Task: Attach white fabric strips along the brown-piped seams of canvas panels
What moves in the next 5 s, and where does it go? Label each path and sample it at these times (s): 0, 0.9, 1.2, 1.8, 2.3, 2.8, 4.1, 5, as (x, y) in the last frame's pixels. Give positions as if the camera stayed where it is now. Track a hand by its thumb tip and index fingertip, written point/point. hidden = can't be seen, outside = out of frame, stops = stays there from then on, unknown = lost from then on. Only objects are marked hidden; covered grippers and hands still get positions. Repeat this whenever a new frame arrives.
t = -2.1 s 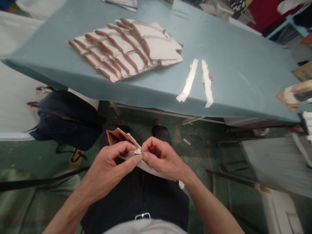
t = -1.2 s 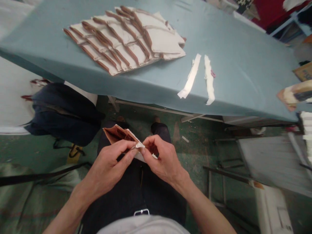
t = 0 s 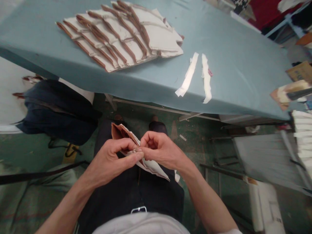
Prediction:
canvas pouch with brown lining: (137, 155) (136, 148) (136, 146) (135, 147) (129, 141) (132, 151) (133, 147) (133, 154)
left hand: (141, 152)/(137, 162) (133, 149)/(139, 154) (141, 147)/(140, 156) (139, 148)/(139, 155) (133, 144)/(133, 151) (129, 141)/(131, 148) (136, 137)/(136, 143) (133, 138)/(132, 149)
right hand: (129, 154)/(142, 150) (134, 146)/(143, 148) (134, 146)/(142, 148) (134, 146)/(141, 149) (135, 148)/(139, 152) (137, 153)/(139, 154) (137, 150)/(147, 152) (129, 151)/(145, 156)

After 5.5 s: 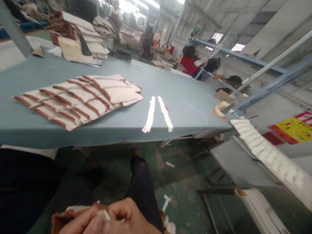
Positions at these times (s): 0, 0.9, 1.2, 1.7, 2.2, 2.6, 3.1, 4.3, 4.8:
canvas pouch with brown lining: (80, 216) (126, 182) (123, 181) (121, 172) (128, 156) (132, 155) (135, 151) (118, 155) (119, 156)
bundle of white fabric strips: (150, 115) (150, 115) (151, 112) (147, 113) (148, 112) (147, 113) (145, 113) (135, 114) (138, 114)
single white fabric strip: hidden hidden hidden (142, 120) (147, 117) (159, 98) (153, 92) hidden (163, 90)
right hand: outside/(114, 232) (144, 130)/(147, 124) (147, 127)/(147, 128) (145, 117)/(144, 120) (148, 113)/(147, 116) (164, 89)/(164, 91) (160, 72)/(159, 75) unknown

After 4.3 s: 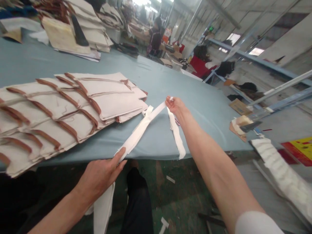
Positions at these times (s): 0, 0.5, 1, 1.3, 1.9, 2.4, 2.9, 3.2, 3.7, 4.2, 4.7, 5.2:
canvas pouch with brown lining: (103, 205) (104, 206) (104, 205) (101, 213) outside hidden hidden hidden hidden hidden hidden hidden
bundle of white fabric strips: (136, 134) (140, 134) (140, 136) (139, 144) stops
single white fabric strip: hidden (175, 98) (211, 90) (195, 118) outside outside hidden hidden hidden hidden hidden hidden
left hand: (120, 161)/(122, 150) (121, 161)/(122, 151) (119, 159)/(119, 145) (114, 166)/(106, 144) outside outside unknown

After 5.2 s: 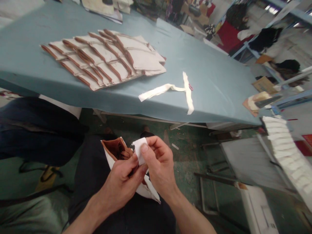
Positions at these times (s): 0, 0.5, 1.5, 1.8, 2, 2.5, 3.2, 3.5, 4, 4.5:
canvas pouch with brown lining: (127, 165) (121, 171) (117, 176) (118, 176) (122, 174) (120, 175) (101, 165) (98, 168) (106, 169) (110, 170)
single white fabric strip: (140, 149) (135, 154) (130, 163) (131, 161) (133, 160) (134, 158) (117, 171) (112, 175) (121, 165) (129, 164)
left hand: (146, 163)/(145, 176) (108, 158)/(113, 176) (127, 165)/(128, 168) (128, 161)/(128, 169) (124, 162)/(127, 171) (118, 156)/(124, 158) (106, 178)/(103, 184) (99, 182)/(100, 189) (112, 157)/(119, 164) (118, 160)/(113, 175)
right hand: (140, 144)/(140, 150) (135, 150)/(136, 156) (127, 160)/(133, 163) (125, 158)/(131, 163) (129, 158)/(133, 162) (126, 157)/(137, 165) (117, 171)/(120, 178) (111, 174)/(119, 180) (109, 172)/(125, 172) (121, 164)/(131, 169)

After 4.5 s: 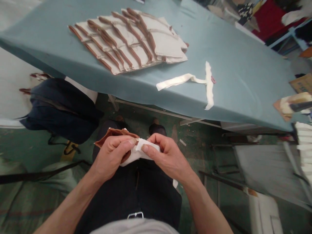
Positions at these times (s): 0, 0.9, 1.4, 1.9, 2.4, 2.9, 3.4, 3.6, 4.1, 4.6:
canvas pouch with brown lining: (129, 150) (128, 147) (127, 147) (128, 143) (126, 142) (127, 142) (124, 146) (123, 146) (133, 146) (134, 144)
single white fabric strip: (146, 147) (145, 147) (144, 145) (143, 144) (139, 146) (138, 148) (140, 160) (139, 159) (144, 175) (146, 181)
left hand: (136, 142)/(130, 155) (134, 140)/(126, 156) (133, 141)/(133, 148) (136, 144)/(137, 147) (134, 146)/(138, 150) (132, 148)/(138, 152) (130, 150)/(136, 152) (130, 149)/(135, 154) (136, 148)/(140, 153) (141, 151)/(142, 160)
right hand: (140, 146)/(148, 152) (138, 145)/(146, 152) (134, 143)/(143, 149) (135, 142)/(143, 149) (134, 141)/(143, 151) (135, 143)/(142, 148) (134, 144)/(139, 152) (134, 142)/(139, 151) (151, 136)/(149, 135) (133, 151)/(153, 148)

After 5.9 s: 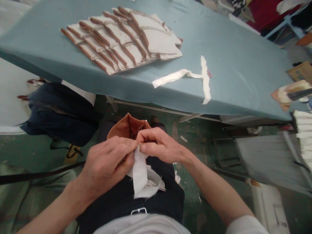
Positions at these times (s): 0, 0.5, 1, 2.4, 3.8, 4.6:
canvas pouch with brown lining: (133, 147) (135, 150) (138, 146) (137, 157) (149, 164) (133, 163)
single white fabric strip: (140, 177) (138, 177) (146, 175) (151, 194) hidden hidden
left hand: (129, 149)/(141, 151) (132, 151)/(140, 148) (137, 148)/(126, 165) (141, 171)/(131, 189) (155, 140)/(151, 145) (140, 134)/(138, 144)
right hand: (137, 150)/(146, 151) (141, 150)/(144, 150) (149, 151)/(146, 156) (147, 172)/(150, 170) (155, 141)/(167, 140) (141, 140)/(153, 138)

